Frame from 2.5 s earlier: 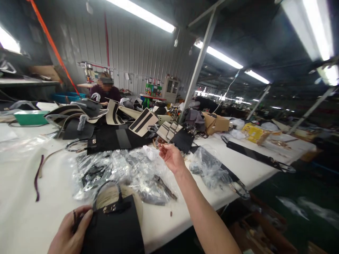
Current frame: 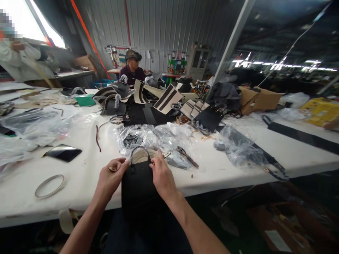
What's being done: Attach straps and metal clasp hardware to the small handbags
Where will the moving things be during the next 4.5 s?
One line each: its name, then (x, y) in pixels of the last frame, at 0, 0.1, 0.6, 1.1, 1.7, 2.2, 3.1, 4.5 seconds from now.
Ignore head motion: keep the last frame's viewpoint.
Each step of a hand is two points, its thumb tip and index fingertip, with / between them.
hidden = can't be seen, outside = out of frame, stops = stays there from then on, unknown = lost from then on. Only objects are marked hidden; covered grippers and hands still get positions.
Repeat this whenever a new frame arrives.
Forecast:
small black handbag with beige lining: (141, 185) (141, 185) (143, 183) (141, 187) (146, 191) (147, 191) (147, 190) (148, 181)
gold metal clasp: hidden hidden hidden (159, 161) (147, 169) (147, 172) (148, 170) (148, 173)
left hand: (130, 162)/(122, 171) (122, 161)/(119, 169) (126, 167)/(130, 165) (123, 171)/(122, 175) (136, 175)/(135, 171) (136, 178)/(136, 169) unknown
right hand: (153, 164)/(150, 161) (154, 163)/(151, 160) (157, 160)/(157, 159) (157, 161)/(157, 158) (149, 170)/(145, 168) (152, 172)/(146, 172) (150, 173)/(147, 176) (152, 171)/(149, 159)

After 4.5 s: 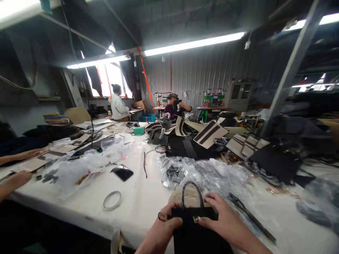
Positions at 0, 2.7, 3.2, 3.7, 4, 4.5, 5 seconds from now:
small black handbag with beige lining: (199, 233) (200, 232) (199, 227) (198, 222) (196, 235) (189, 243) (188, 248)
gold metal clasp: (197, 220) (197, 217) (196, 217) (194, 216) (195, 211) (190, 217) (187, 222)
right hand: (202, 220)/(197, 201) (200, 226)/(198, 208) (277, 187)/(277, 192) (271, 188)/(269, 187) (218, 218)/(216, 216) (196, 229)/(192, 219) (193, 226)/(192, 221)

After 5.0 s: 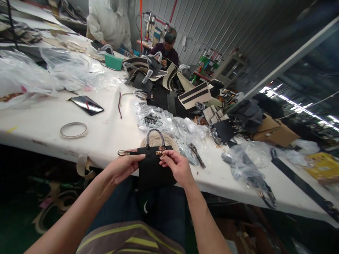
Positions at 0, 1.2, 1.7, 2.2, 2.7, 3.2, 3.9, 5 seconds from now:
small black handbag with beige lining: (155, 168) (157, 171) (159, 170) (161, 169) (162, 168) (165, 173) (166, 170) (170, 172)
gold metal clasp: (159, 153) hidden hidden hidden (163, 152) (169, 157) (171, 156) (172, 159)
right hand: (164, 156)/(162, 153) (150, 156)/(148, 159) (211, 139)/(206, 143) (215, 146)/(217, 144) (195, 158)/(191, 149) (183, 148)/(179, 143) (181, 154)/(179, 153) (185, 157)/(181, 158)

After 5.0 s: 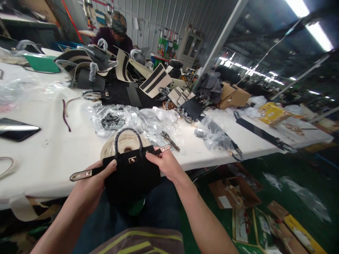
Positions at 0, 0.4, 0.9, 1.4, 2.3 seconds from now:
small black handbag with beige lining: (132, 175) (129, 178) (123, 177) (137, 158) (119, 198)
gold metal clasp: (132, 160) (130, 161) (124, 159) hidden hidden
right hand: (145, 153)/(144, 154) (143, 155)/(143, 153) (139, 152)/(138, 146) (114, 185)/(133, 154) (160, 156)/(162, 144)

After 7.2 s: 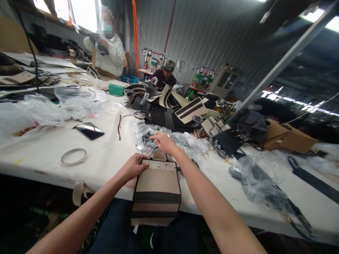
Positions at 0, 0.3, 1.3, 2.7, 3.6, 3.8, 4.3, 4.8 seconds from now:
right hand: (157, 142)/(150, 140) (152, 141)/(147, 141) (166, 172)/(162, 172) (166, 170)/(163, 171) (163, 167)/(159, 168) (163, 167)/(159, 168) (165, 170)/(157, 169) (163, 173)/(156, 172)

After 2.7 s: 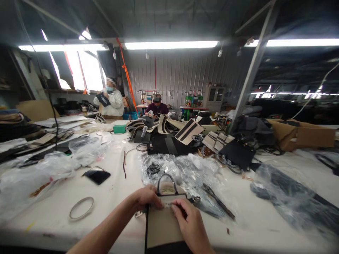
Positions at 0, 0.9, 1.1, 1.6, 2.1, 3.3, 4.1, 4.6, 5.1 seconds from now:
small black handbag with beige lining: (165, 226) (169, 232) (168, 232) (168, 233) (168, 233) (171, 231) (169, 228) (169, 226) (168, 230)
metal pliers: (218, 201) (218, 201) (218, 201) (218, 201) (218, 201) (212, 186) (189, 198) (180, 196) (177, 198)
right hand: (174, 202)/(171, 204) (171, 199)/(167, 201) (170, 199)/(166, 201) (173, 203)/(165, 203) (172, 206)/(164, 208) (200, 184)/(199, 179) (194, 177)/(196, 191) (184, 178)/(188, 198) (179, 177)/(183, 197)

